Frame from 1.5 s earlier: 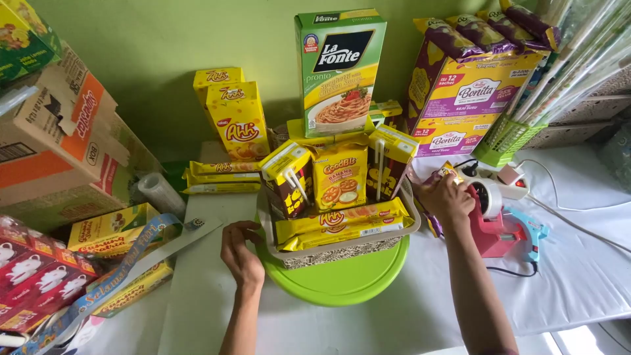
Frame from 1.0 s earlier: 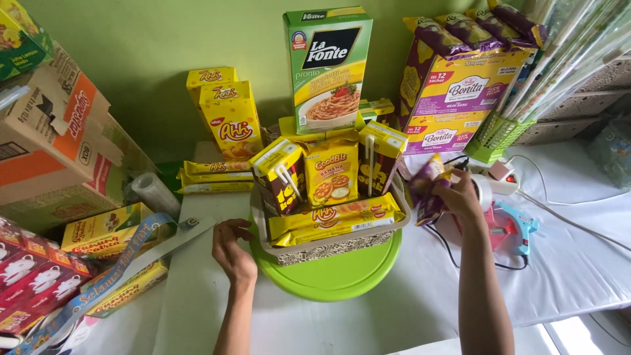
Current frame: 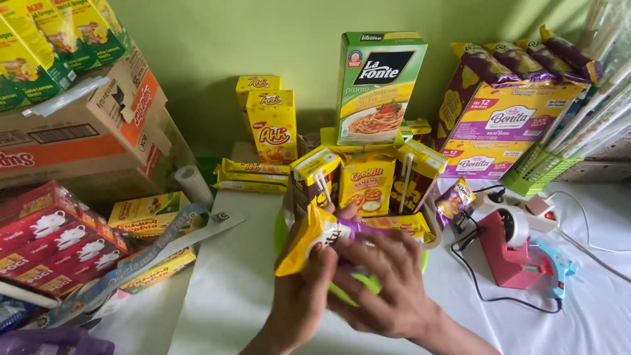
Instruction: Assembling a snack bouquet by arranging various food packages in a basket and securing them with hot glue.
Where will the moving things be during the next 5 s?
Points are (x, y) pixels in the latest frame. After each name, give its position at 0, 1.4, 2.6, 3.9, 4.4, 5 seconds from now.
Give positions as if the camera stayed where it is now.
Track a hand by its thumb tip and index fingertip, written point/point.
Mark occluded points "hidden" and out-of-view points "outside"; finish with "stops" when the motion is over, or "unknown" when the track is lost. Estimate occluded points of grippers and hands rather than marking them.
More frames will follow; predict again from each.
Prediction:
purple and yellow Bonita snack packet: (330, 237) (446, 89) (453, 87) (546, 111) (505, 197) (492, 200)
left hand: (327, 253)/(332, 212) (249, 231)/(270, 218) (245, 227)/(264, 214) (251, 207)/(267, 205) (256, 217)/(269, 214) (266, 220)/(276, 218)
right hand: (322, 292)/(334, 271) (426, 119)/(436, 87) (427, 137)/(433, 107) (497, 143)/(512, 129) (491, 213)/(491, 207) (481, 217)/(479, 221)

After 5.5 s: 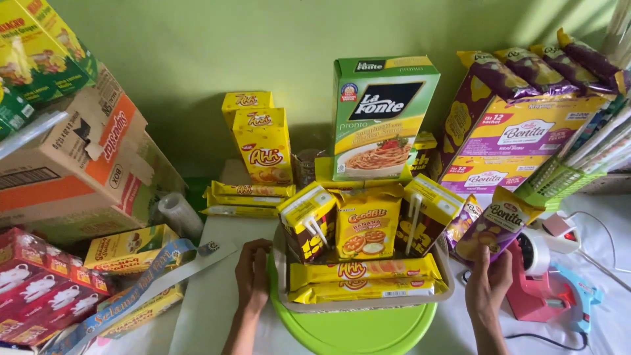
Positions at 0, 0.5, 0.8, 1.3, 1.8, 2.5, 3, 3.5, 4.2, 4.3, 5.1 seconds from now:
purple and yellow Bonita snack packet: (495, 227) (522, 231) (528, 233) (526, 231) (522, 230) (522, 231) (522, 231) (519, 230) (509, 229) (509, 228) (517, 230)
left hand: (260, 253)/(271, 246) (258, 260)/(264, 230) (257, 258)/(264, 231) (249, 250)/(261, 248) (253, 249)/(264, 239) (240, 251)/(257, 251) (240, 251)/(258, 251) (242, 251)/(260, 250) (249, 249)/(265, 242) (251, 252)/(260, 230) (285, 268)/(275, 235)
right hand: (485, 248)/(487, 240) (508, 251)/(508, 245) (512, 250)/(514, 243) (510, 249)/(511, 243) (507, 249)/(511, 242) (506, 250)/(508, 244) (508, 248)/(509, 244) (504, 248)/(504, 248) (495, 248)/(497, 243) (495, 248)/(498, 243) (500, 251)/(501, 239)

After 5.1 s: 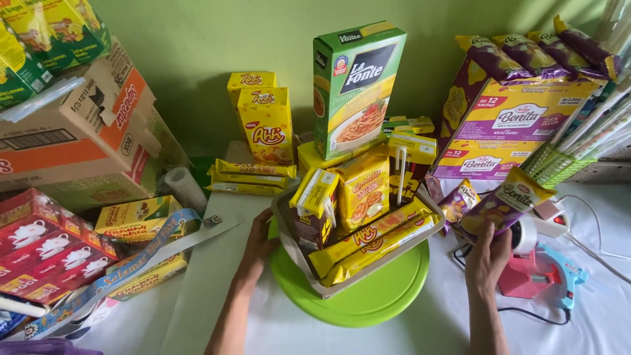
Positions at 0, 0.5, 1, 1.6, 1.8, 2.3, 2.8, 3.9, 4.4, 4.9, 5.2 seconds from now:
purple and yellow Bonita snack packet: (505, 205) (561, 114) (465, 93) (451, 92) (451, 92) (453, 93) (454, 95) (457, 93) (457, 93) (543, 92) (501, 161)
left hand: (284, 237)/(276, 208) (277, 236)/(278, 211) (281, 233)/(277, 209) (281, 233)/(276, 209) (281, 233)/(277, 209) (282, 234)/(277, 209) (282, 235)/(278, 208) (282, 236)/(278, 208) (281, 235)/(277, 208) (267, 226)/(263, 208) (274, 238)/(270, 210)
right hand: (488, 225)/(491, 215) (524, 151)/(541, 144) (447, 129)/(450, 115) (433, 132)/(435, 112) (434, 132)/(436, 113) (434, 132)/(436, 110) (433, 133)/(437, 112) (434, 132)/(435, 112) (435, 132)/(437, 112) (503, 137)/(514, 120) (491, 183)/(495, 175)

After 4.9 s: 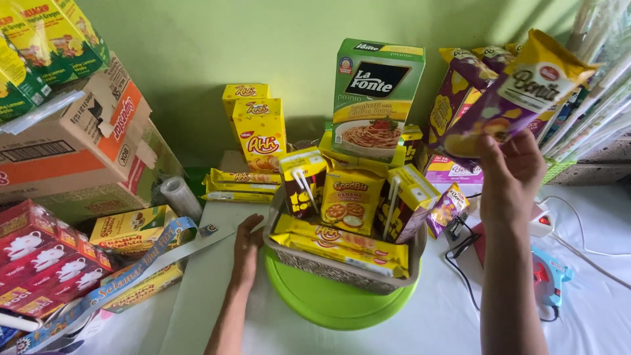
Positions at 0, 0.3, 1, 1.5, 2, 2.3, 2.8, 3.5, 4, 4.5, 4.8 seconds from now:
purple and yellow Bonita snack packet: (515, 99) (483, 163) (435, 222) (441, 226) stops
left hand: (262, 233)/(258, 216) (270, 244)/(265, 217) (218, 244)/(211, 219) (499, 239)/(507, 220) (512, 286)/(496, 234) (525, 292)/(502, 240) (518, 284)/(505, 245) (515, 283)/(509, 253) (517, 286)/(510, 256) (510, 287)/(511, 256) (507, 284)/(510, 255)
right hand: (482, 141)/(491, 125) (474, 184)/(479, 177) (438, 241)/(449, 232) (480, 218)/(480, 196) (533, 249)/(549, 247) (523, 250)/(539, 245) (526, 251)/(544, 241) (545, 276)/(558, 272) (538, 285)/(548, 280) (527, 289)/(544, 281) (522, 287)/(551, 274)

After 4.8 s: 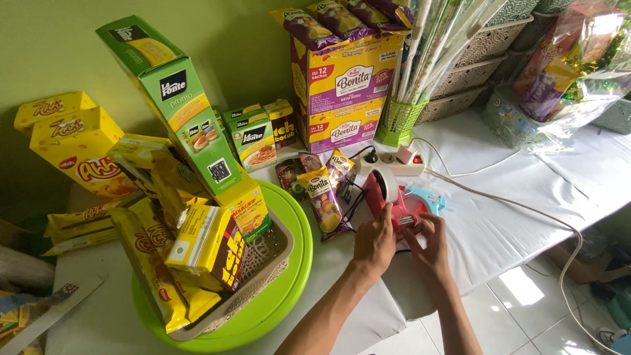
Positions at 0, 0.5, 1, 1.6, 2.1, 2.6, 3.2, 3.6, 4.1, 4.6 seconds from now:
purple and yellow Bonita snack packet: (323, 201) (323, 201) (323, 201) (321, 201) (330, 191) (307, 288) (300, 270) (309, 347) outside (50, 253)
beige basket filled with snack packages: (203, 248) (203, 248) (203, 248) (203, 248) (203, 248) (203, 248) (203, 248) (203, 248) (208, 243) (184, 270)
round lime green turntable: (222, 268) (222, 268) (222, 268) (222, 268) (222, 268) (222, 268) (222, 268) (222, 268) (221, 275) (216, 283)
left hand: (393, 232)/(389, 205) (394, 234)/(389, 205) (386, 260)/(389, 215) (351, 290)/(335, 245) outside/(160, 327) (300, 247)/(327, 313) (286, 241)/(342, 239) (305, 327)/(321, 287) outside (55, 316)/(63, 209)
right hand: (402, 232)/(421, 212) (401, 235)/(419, 210) (455, 213)/(453, 208) (327, 207)/(329, 202) (344, 206)/(356, 199) (412, 312)/(391, 256) (397, 261)/(396, 239) (363, 238)/(357, 208) (281, 240)/(279, 212) (282, 196)/(278, 165)

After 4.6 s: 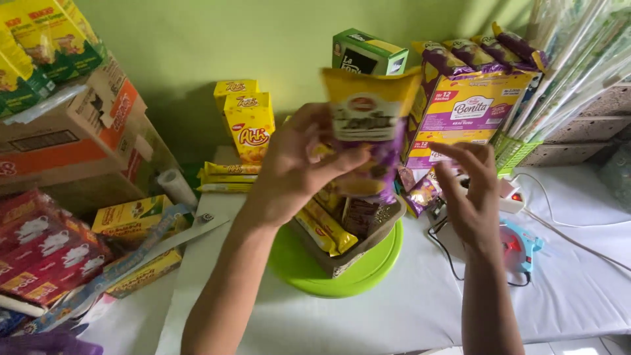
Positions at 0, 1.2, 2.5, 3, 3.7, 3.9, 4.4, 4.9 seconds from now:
purple and yellow Bonita snack packet: (366, 133) (385, 104) (309, 104) (315, 142) (319, 141) (320, 141) (322, 140) (326, 145)
left hand: (364, 163)/(356, 120) (369, 136)/(365, 109) (295, 119)/(312, 111) (332, 170)/(333, 150) (319, 152)/(329, 134) (321, 151)/(332, 128) (327, 153)/(332, 141) (345, 173)/(339, 144)
right hand: (438, 163)/(432, 145) (383, 139)/(395, 133) (395, 230)/(404, 197) (440, 211)/(445, 192) (349, 163)/(350, 123) (346, 159)/(345, 121) (346, 155)/(354, 119) (355, 168)/(365, 122)

